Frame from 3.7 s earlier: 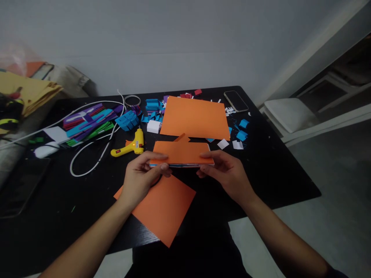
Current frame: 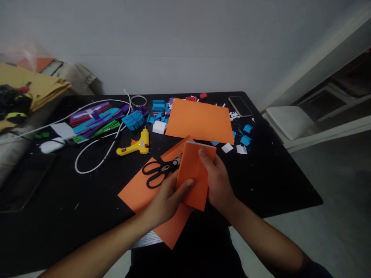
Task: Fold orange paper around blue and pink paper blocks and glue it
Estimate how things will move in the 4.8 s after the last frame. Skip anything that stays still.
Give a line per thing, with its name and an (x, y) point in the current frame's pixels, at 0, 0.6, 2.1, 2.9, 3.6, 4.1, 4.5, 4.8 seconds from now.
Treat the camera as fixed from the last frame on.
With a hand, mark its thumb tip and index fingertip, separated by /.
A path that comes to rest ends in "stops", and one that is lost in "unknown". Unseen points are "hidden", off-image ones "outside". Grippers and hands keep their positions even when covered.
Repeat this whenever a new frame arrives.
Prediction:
orange-covered stack of blue and pink paper blocks: (195, 175) (201, 167) (194, 184) (197, 170) (202, 178) stops
left hand: (194, 178)/(198, 170) (183, 168)/(182, 163) (185, 173)/(187, 172) (185, 181)/(192, 177) (191, 192)/(192, 190) (188, 193)/(196, 191) (189, 193)/(193, 190) (189, 192)/(192, 191)
right hand: (198, 148)/(193, 149) (210, 156)/(207, 144) (197, 174)/(194, 175) (214, 177)/(206, 176) (202, 192)/(192, 188) (203, 192)/(194, 192) (218, 192)/(208, 187) (223, 192)/(213, 187)

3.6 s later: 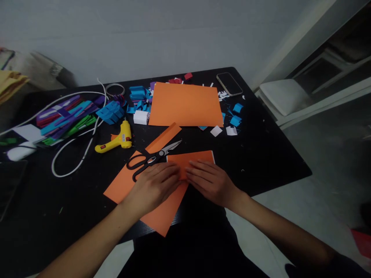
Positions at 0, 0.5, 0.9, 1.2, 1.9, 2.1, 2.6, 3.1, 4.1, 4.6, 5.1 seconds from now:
left hand: (179, 181)/(181, 179) (177, 182)/(185, 180) (177, 182)/(182, 179) (178, 181)/(181, 180) (171, 171)/(176, 166) (172, 168)/(174, 155) (173, 168)/(173, 154) (173, 170)/(176, 157) (169, 171)/(179, 167) (170, 172)/(179, 167) (174, 172)/(176, 165)
right hand: (191, 180)/(180, 177) (192, 179)/(183, 181) (208, 178)/(196, 174) (212, 177)/(201, 174) (215, 162)/(210, 156) (204, 159)/(200, 147) (203, 159)/(198, 153) (203, 171)/(205, 161) (204, 164)/(199, 165) (204, 166)/(198, 167) (202, 167)/(203, 162)

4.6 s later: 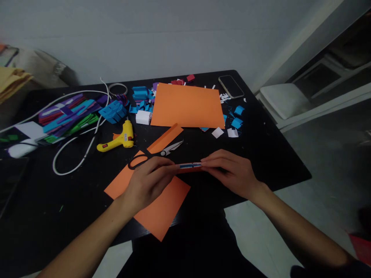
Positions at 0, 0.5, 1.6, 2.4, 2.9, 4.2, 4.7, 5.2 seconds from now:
orange-covered stack of blue and pink paper blocks: (190, 167) (191, 167) (190, 168) (190, 164) (177, 153) (194, 139) (196, 142) (190, 139)
folded orange paper strip: (165, 139) (165, 139) (165, 139) (165, 139) (165, 139) (165, 139) (166, 138) (164, 125)
left hand: (171, 173)/(181, 168) (175, 173)/(178, 165) (176, 174)/(178, 167) (173, 173)/(177, 167) (160, 158)/(158, 155) (162, 157)/(163, 153) (157, 146)/(153, 145) (158, 141)/(156, 134)
right hand: (205, 167)/(200, 168) (203, 168)/(205, 163) (203, 158)/(202, 161) (223, 137)/(221, 146) (207, 148)/(200, 132) (197, 128)/(192, 131) (196, 138)/(198, 116) (191, 138)/(189, 121)

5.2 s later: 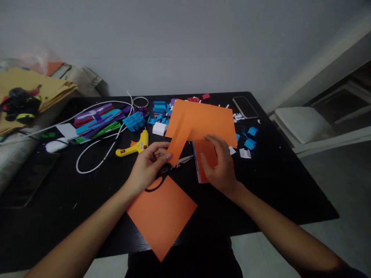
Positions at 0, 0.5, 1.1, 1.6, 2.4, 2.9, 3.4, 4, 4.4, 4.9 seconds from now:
folded orange paper strip: (180, 139) (172, 155) (166, 162) (173, 166) (176, 162) (176, 165) (176, 164) (177, 165) (173, 190) (172, 189)
left hand: (172, 153)/(171, 146) (175, 160)/(170, 161) (169, 152)/(164, 153) (170, 154)/(167, 158) (175, 158)/(172, 166) (176, 160)/(171, 169) (176, 159)/(171, 168) (175, 163)/(174, 163) (172, 166)/(176, 165) (180, 168)/(177, 172)
right hand: (203, 154)/(203, 138) (183, 155)/(186, 150) (184, 173)/(174, 172) (177, 171)/(184, 167) (179, 166)/(181, 161) (176, 170)/(178, 164) (180, 164)/(185, 156) (182, 164)/(183, 162) (179, 166)/(181, 164) (178, 170)/(182, 170)

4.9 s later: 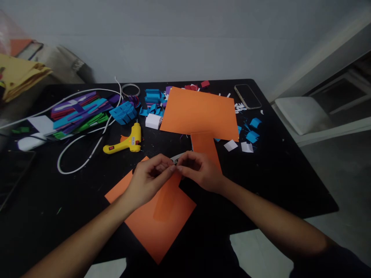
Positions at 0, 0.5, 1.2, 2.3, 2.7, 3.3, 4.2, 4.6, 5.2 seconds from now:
folded orange paper strip: (168, 192) (169, 185) (171, 179) (174, 186) (174, 193) (179, 192) (183, 195) (183, 193) (180, 191)
left hand: (177, 167)/(173, 171) (168, 156)/(166, 164) (171, 155)/(167, 158) (171, 160)/(168, 164) (176, 167)/(172, 171) (171, 164)/(167, 168) (169, 172)/(165, 177) (162, 167)/(160, 172) (173, 164)/(170, 173)
right hand: (175, 169)/(179, 168) (177, 163)/(181, 163) (171, 177)/(175, 170) (170, 186)/(178, 178) (174, 170)/(177, 171) (178, 163)/(180, 166) (177, 169)/(179, 170) (180, 162)/(184, 165) (178, 162)/(182, 165)

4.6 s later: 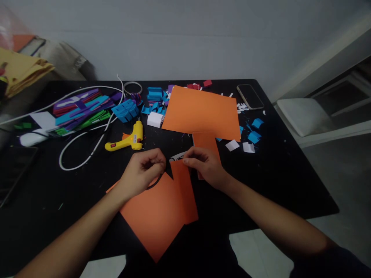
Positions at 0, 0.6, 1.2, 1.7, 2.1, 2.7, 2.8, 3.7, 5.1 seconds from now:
folded orange paper strip: (184, 192) (182, 190) (180, 189) (179, 192) (183, 186) (179, 185) (180, 186) (185, 188) (182, 182)
left hand: (164, 166)/(162, 170) (175, 162)/(172, 171) (176, 164)/(168, 167) (174, 161)/(165, 166) (165, 154)/(155, 163) (170, 161)/(174, 151) (171, 162)/(175, 151) (174, 168)/(175, 153) (172, 156)/(170, 150)
right hand: (181, 160)/(185, 164) (180, 160)/(184, 164) (180, 161)/(184, 164) (179, 161)/(182, 164) (184, 155)/(187, 160) (183, 154)/(185, 158) (183, 154)/(185, 158) (182, 154)/(185, 159) (182, 161)/(178, 149)

